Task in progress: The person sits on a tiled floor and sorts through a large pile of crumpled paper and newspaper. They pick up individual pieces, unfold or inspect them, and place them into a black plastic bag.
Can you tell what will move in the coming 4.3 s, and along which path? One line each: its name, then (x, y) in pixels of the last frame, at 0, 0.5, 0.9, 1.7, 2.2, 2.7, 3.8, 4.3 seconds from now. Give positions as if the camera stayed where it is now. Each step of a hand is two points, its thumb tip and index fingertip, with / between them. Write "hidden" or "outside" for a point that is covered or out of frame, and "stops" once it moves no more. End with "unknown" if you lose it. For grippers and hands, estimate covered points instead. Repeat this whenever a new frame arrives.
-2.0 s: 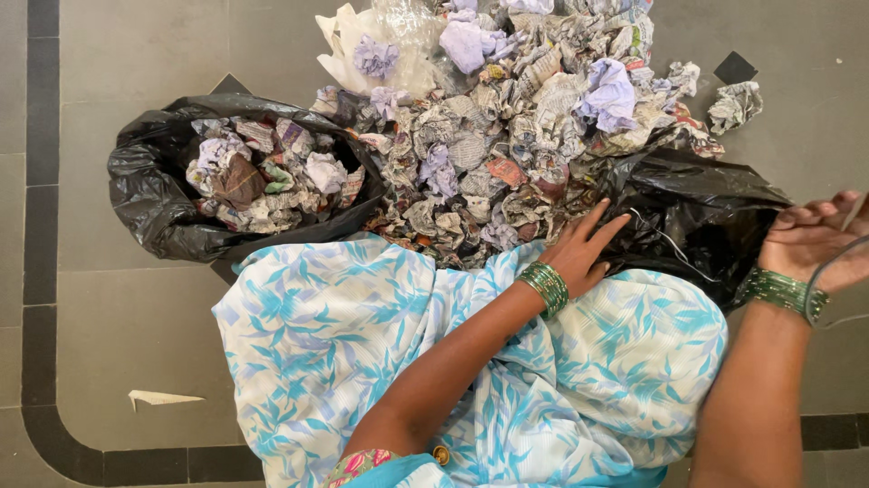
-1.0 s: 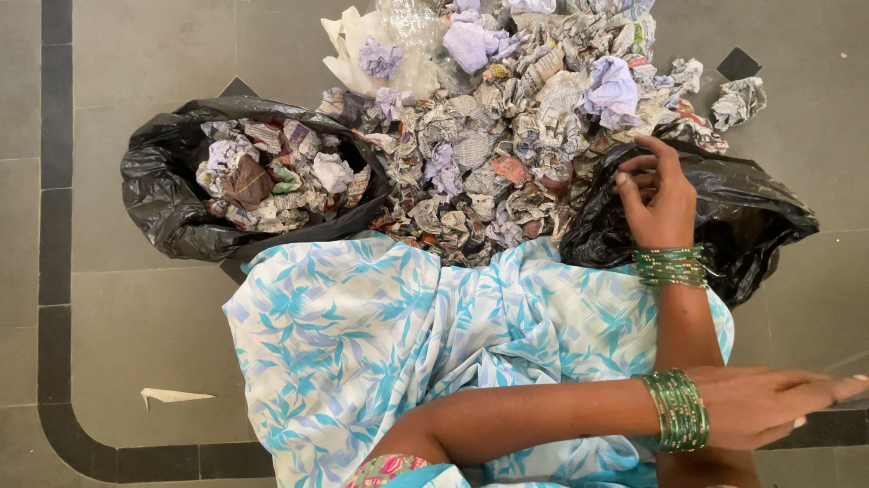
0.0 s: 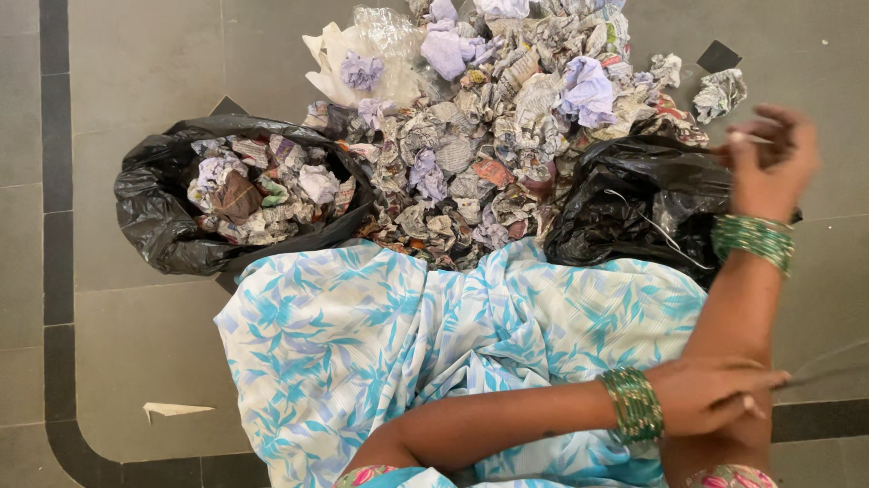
crumpled lavender paper: (587, 91) (588, 89) (591, 95) (449, 216) (452, 216) (467, 222) (455, 211) (434, 212)
left hand: (746, 402)/(787, 380) (550, 295)/(568, 273) (468, 259)/(475, 248) (440, 220)/(446, 221) (435, 215)/(445, 215) (453, 241)/(450, 211) (449, 221)/(443, 204) (439, 221)/(434, 203)
right hand: (738, 141)/(759, 115) (592, 118)/(603, 91) (592, 130)/(606, 110) (456, 233)/(459, 196) (473, 205)/(477, 200) (482, 202)/(472, 203) (469, 225)/(473, 205) (450, 246)/(445, 194)

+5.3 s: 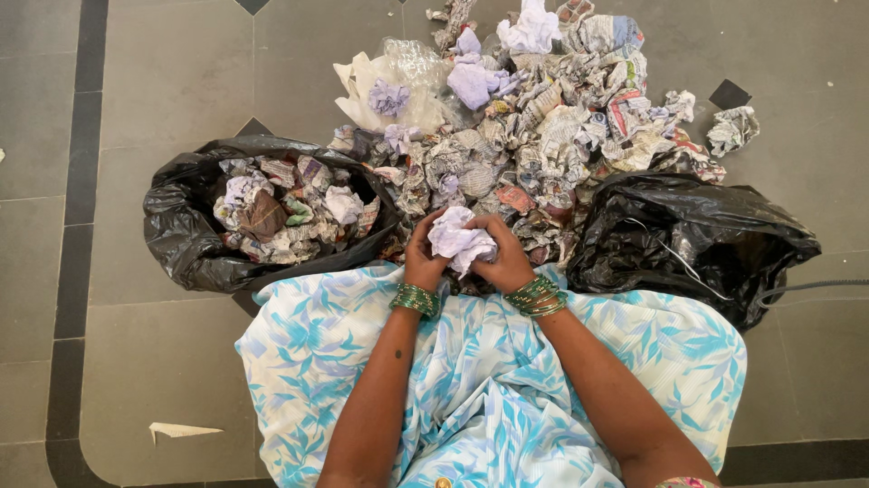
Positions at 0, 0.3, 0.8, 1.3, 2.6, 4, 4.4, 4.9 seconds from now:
left hand: (458, 245)/(446, 213) (440, 232)/(438, 214) (460, 242)/(456, 231) (428, 231)/(434, 227) (448, 238)/(443, 217) (468, 253)/(454, 219) (459, 249)/(455, 232) (453, 243)/(453, 230)
right hand: (472, 260)/(473, 231) (485, 245)/(487, 229) (468, 258)/(478, 228) (499, 219)/(499, 220) (467, 251)/(479, 213) (474, 256)/(472, 238) (473, 244)/(483, 221) (479, 242)/(477, 233)

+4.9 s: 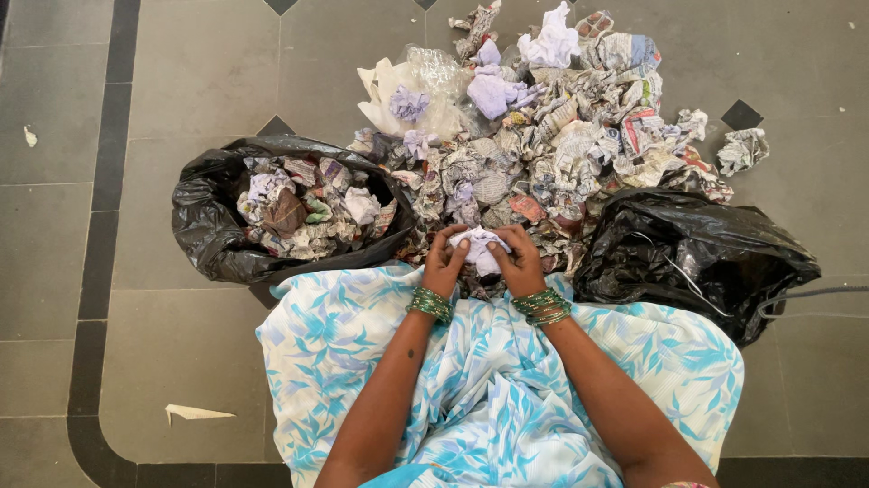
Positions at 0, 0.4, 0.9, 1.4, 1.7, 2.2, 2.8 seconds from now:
right hand: (492, 246)/(491, 237) (486, 250)/(489, 242) (470, 266)/(479, 229) (482, 254)/(483, 246) (477, 256)/(481, 237) (473, 270)/(464, 239) (468, 278)/(462, 238)

